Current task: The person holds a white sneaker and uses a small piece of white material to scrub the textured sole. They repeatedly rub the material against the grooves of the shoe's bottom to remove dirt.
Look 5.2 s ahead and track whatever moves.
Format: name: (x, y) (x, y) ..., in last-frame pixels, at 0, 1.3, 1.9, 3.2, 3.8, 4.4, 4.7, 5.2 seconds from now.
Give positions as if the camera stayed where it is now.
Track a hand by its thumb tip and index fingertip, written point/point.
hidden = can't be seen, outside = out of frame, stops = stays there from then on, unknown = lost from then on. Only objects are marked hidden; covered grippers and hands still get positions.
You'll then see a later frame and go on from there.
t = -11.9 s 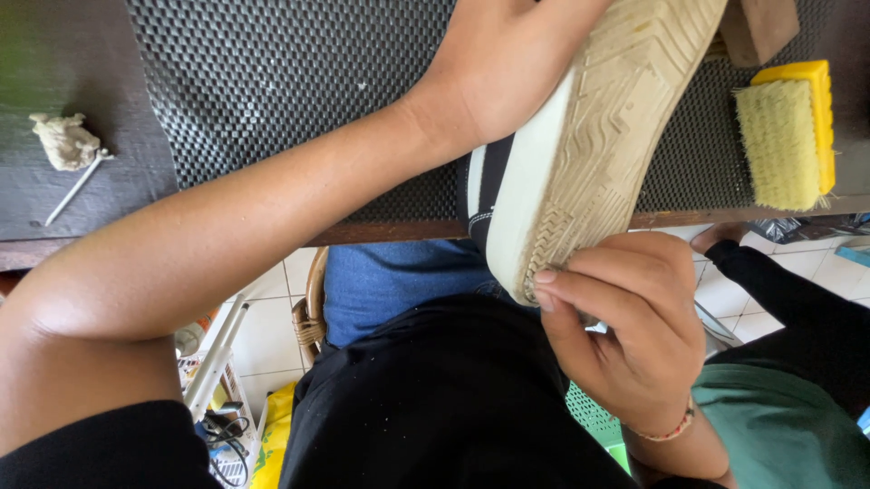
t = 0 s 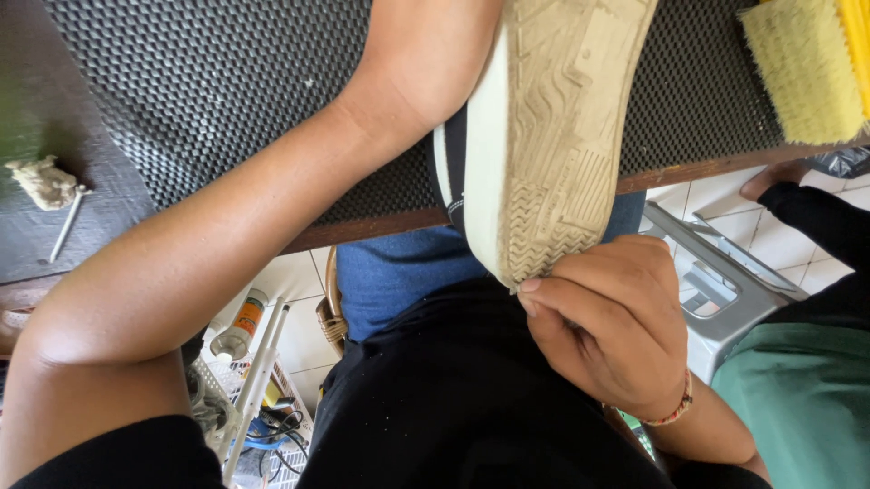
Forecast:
black and white sneaker with tan sole: hidden (568, 64) (558, 50) (738, 162) (538, 93) (536, 30) (537, 34) (551, 20)
small white cleaning wad: (517, 288) (559, 280) (769, 292) (661, 319) (695, 186) (733, 250) (703, 269) (571, 291)
right hand: (532, 288)/(537, 290) (523, 243)/(525, 245) (778, 293)/(764, 247) (655, 342)/(682, 323) (682, 213)/(688, 178) (695, 291)/(725, 228) (678, 279)/(701, 237) (582, 296)/(565, 282)

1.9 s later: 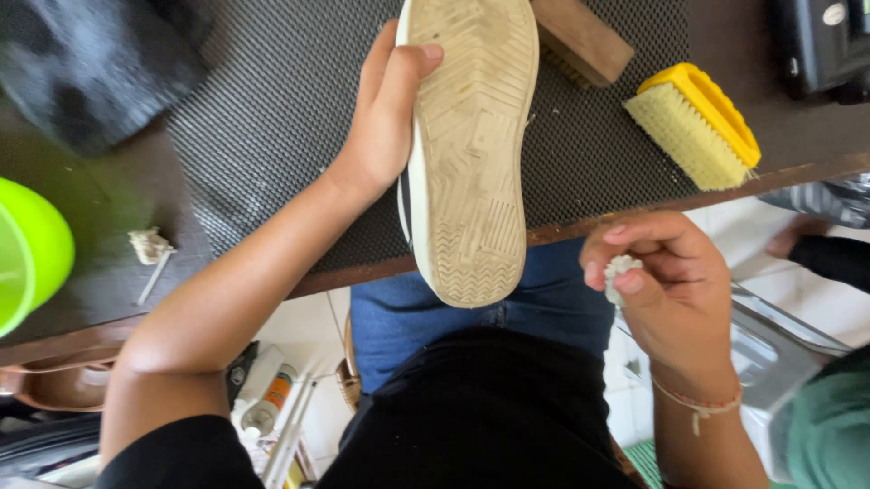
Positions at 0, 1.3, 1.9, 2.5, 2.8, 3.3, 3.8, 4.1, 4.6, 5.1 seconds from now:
black and white sneaker with tan sole: (468, 136) (549, 185) (433, 158) (433, 126) (442, 128) (439, 120) (435, 129) (428, 130) (429, 136) (433, 135)
small white cleaning wad: (620, 277) (605, 335) (577, 214) (575, 245) (541, 252) (449, 266) (463, 271) (440, 280) (430, 263) (482, 262)
left hand: (430, 54)/(440, 50) (603, 320)/(514, 205) (504, 315)/(336, 201) (504, 297)/(378, 175) (503, 269)/(392, 176) (502, 282)/(399, 173) (499, 290)/(388, 173) (493, 290)/(382, 175) (495, 298)/(386, 178) (500, 286)/(384, 173)
right hand: (620, 275)/(614, 246) (603, 355)/(627, 339) (575, 234)/(570, 208) (560, 277)/(565, 230) (532, 263)/(532, 230) (456, 270)/(443, 260) (448, 275)/(445, 260) (424, 276)/(418, 267) (433, 275)/(421, 260) (488, 265)/(480, 249)

